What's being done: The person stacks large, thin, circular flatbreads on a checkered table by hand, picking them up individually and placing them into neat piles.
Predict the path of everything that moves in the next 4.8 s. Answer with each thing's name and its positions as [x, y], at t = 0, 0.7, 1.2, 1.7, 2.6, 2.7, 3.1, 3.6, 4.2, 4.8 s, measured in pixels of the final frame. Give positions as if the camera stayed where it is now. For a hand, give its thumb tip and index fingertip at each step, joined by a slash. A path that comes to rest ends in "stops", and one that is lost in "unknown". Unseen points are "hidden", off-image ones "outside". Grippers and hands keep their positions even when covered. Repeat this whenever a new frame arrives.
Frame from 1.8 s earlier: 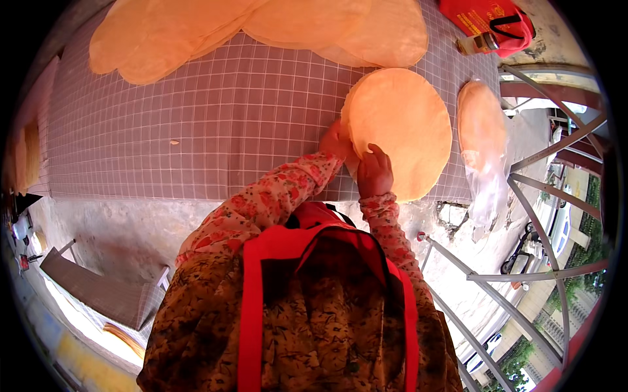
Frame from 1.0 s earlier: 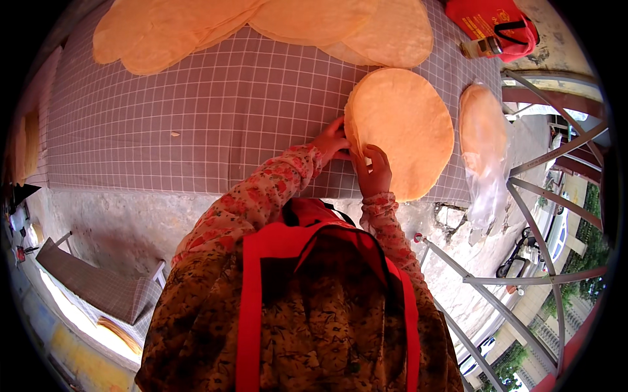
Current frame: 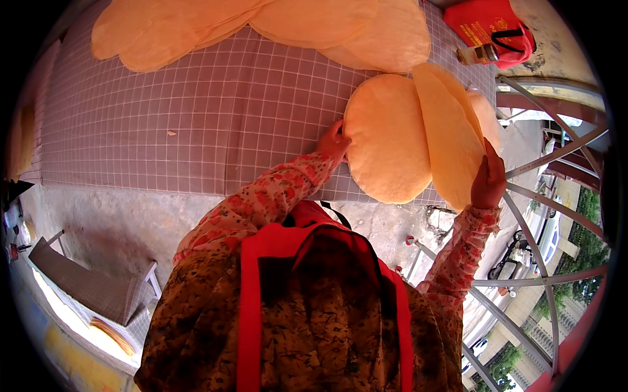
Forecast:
neat stack of round flatbreads: [402, 137] [399, 138] [403, 139] [408, 140] [427, 154] [421, 155] [414, 151] [414, 158] [414, 158] [410, 155]
left hand: [349, 140]/[345, 122] [349, 139]/[346, 123] [349, 141]/[345, 124] [340, 139]/[335, 123] [343, 129]/[346, 124] [335, 137]/[338, 130] [340, 98]/[337, 90] [345, 140]/[342, 116] [351, 130]/[342, 104] [348, 128]/[340, 108]
right hand: [486, 160]/[484, 141] [364, 171]/[365, 156] [351, 165]/[360, 150] [397, 172]/[417, 162] [404, 202]/[399, 190] [406, 199]/[401, 189] [402, 191]/[403, 186] [421, 185]/[429, 180] [427, 183]/[430, 181] [428, 180]/[431, 179]

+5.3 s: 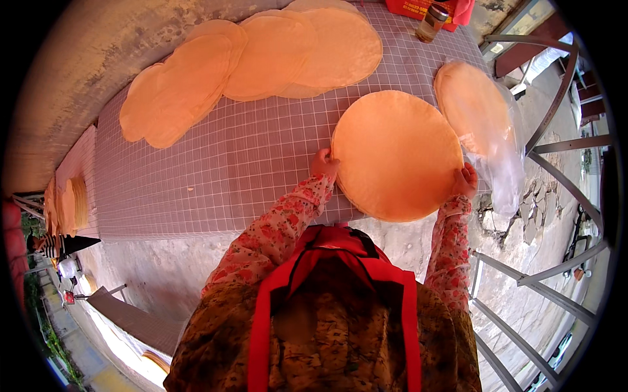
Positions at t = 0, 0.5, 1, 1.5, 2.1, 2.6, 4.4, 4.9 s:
bunch of thin round flatbreads: [270, 56] [270, 56] [270, 56] [271, 55] [251, 43] [266, 71] [308, 43] outside
bunch of thin round flatbreads: [199, 71] [199, 71] [199, 71] [192, 76] [192, 74] [188, 68] [221, 122] [222, 120]
bunch of thin round flatbreads: [341, 49] [341, 49] [341, 49] [341, 49] [341, 49] [341, 49] [294, 59] outside
left hand: [336, 160]/[330, 151] [345, 165]/[339, 157] [289, 141]/[283, 130] [189, 115]/[192, 115] [189, 97]/[194, 97] [190, 79]/[191, 79] [205, 175]/[211, 168] [215, 167]/[217, 161]
right hand: [457, 168]/[465, 163] [409, 170]/[420, 150] [386, 168]/[392, 150] [315, 68]/[318, 71] [287, 50]/[296, 45] [341, 74]/[348, 61] [346, 72]/[349, 76] outside

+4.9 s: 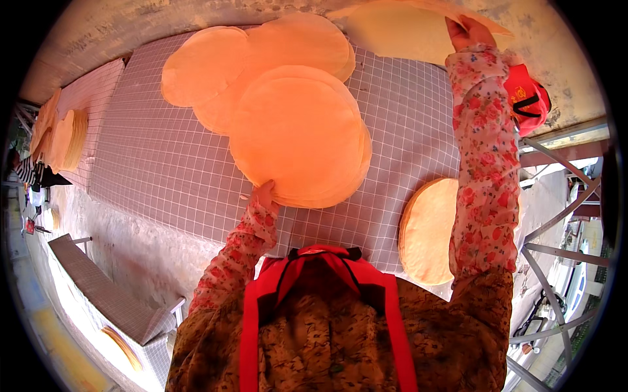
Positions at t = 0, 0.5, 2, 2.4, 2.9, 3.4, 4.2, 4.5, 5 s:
bunch of thin round flatbreads: [422, 15] [324, 168] [298, 155] [298, 155] hidden hidden hidden hidden hidden
bunch of thin round flatbreads: [298, 135] [273, 190] [252, 188] stops
bunch of thin round flatbreads: [397, 29] [306, 157] [258, 125] [258, 125] hidden hidden hidden hidden hidden
thin round flatbread layers: [302, 43] [302, 43] [288, 47] [307, 30] [320, 126] [359, 169] stops
bunch of thin round flatbreads: [204, 65] [204, 65] [204, 65] [204, 65] [196, 69] [195, 64] [303, 96] [302, 108] [275, 137]
thin round flatbread layers: [226, 103] [226, 103] [226, 103] [226, 103] [226, 103] [226, 103] [227, 77] [227, 75] [194, 26]
left hand: [271, 182]/[271, 173] [301, 233]/[311, 233] [236, 145]/[236, 133] [208, 131]/[204, 122] [181, 99]/[183, 104] [183, 89]/[187, 89] [214, 111]/[214, 111] [208, 102]/[212, 96] outside
right hand: [463, 18]/[456, 12] [385, 179]/[382, 164] [317, 18]/[322, 21] [368, 23]/[361, 28] [321, 126]/[337, 104] [216, 85]/[219, 94] [332, 136]/[344, 127] [334, 150]/[355, 139] [267, 139]/[278, 116]

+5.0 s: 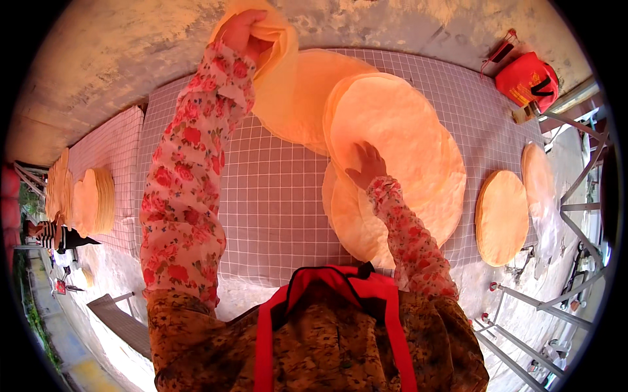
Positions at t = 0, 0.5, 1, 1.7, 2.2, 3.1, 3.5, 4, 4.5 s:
thin round flatbread layers: [263, 54] [404, 104] [383, 116] [386, 120] [386, 120] hidden hidden hidden hidden
bunch of thin round flatbreads: [309, 98] [309, 98] [294, 98] [292, 95] [279, 100] [397, 125] [391, 133] [387, 168] [377, 165]
left hand: [253, 16]/[267, 17] [345, 97]/[344, 93] [302, 133]/[304, 140] [312, 120]/[306, 120] [240, 70]/[239, 62] [352, 114]/[351, 105] [339, 131]/[337, 126] [337, 200]/[338, 192] [325, 161]/[331, 159]
right hand: [349, 168]/[355, 143] [436, 154]/[415, 140] [418, 158]/[409, 150] [392, 172]/[386, 172] [327, 134]/[329, 114] [451, 168]/[439, 155] [441, 181]/[436, 174] [452, 180]/[452, 172] [358, 164]/[362, 153]

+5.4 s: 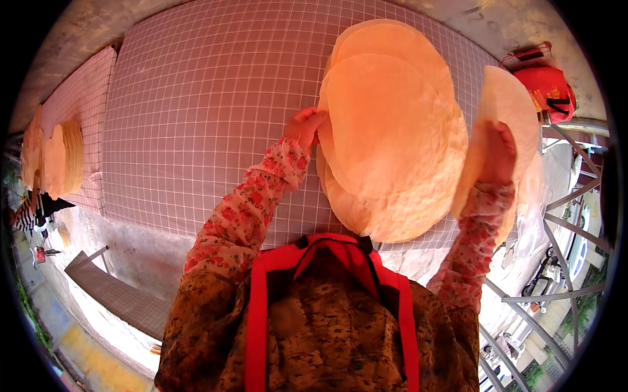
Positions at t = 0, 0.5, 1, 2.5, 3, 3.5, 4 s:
bunch of thin round flatbreads: [378, 127] [388, 126] [398, 130] [396, 147] [407, 153] stops
left hand: [326, 113]/[331, 113] [334, 115]/[340, 113] [317, 114]/[320, 116] [346, 131]/[339, 129] [345, 125]/[338, 124] [348, 125]/[338, 121] [352, 117]/[347, 121]
right hand: [497, 132]/[493, 126] [344, 108]/[345, 104] [514, 168]/[502, 148] [496, 155]/[495, 147] [374, 135]/[374, 133] [371, 127]/[372, 127] [369, 128]/[371, 129]

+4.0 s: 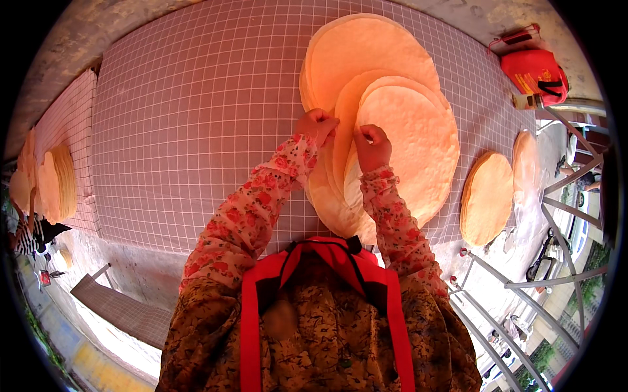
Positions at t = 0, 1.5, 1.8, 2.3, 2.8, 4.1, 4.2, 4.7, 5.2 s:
bunch of thin round flatbreads: [397, 152] [415, 154] [400, 149] [405, 143] [440, 165] [442, 174] [443, 175] [488, 182] [344, 131]
left hand: [339, 121]/[333, 125] [332, 123]/[334, 103] [339, 125]/[343, 105] [360, 132]/[366, 119] [333, 116]/[331, 109] [321, 78]/[312, 77] [318, 78]/[311, 77] [323, 196]/[321, 188] [271, 159]/[271, 156]
right hand: [357, 131]/[359, 131] [479, 174]/[464, 154] [496, 164]/[488, 156] [376, 109]/[372, 111] [481, 173]/[471, 158] [475, 195]/[462, 176] [479, 199]/[465, 179] [533, 187]/[521, 165] [319, 178]/[318, 173]

